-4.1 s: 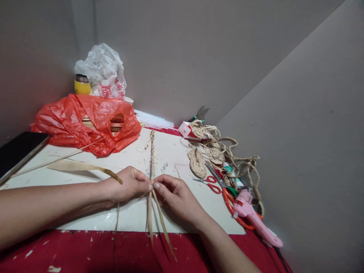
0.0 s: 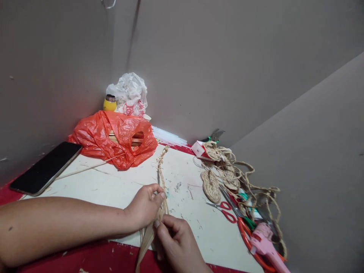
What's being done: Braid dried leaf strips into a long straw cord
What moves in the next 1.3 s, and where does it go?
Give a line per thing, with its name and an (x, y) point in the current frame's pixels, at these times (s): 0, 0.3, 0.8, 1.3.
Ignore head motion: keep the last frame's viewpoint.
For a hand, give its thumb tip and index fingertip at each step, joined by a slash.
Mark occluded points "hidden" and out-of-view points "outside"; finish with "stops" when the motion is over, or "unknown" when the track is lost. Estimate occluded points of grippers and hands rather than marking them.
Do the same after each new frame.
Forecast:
right hand: (154, 218)/(158, 239) (156, 223)/(164, 240) stops

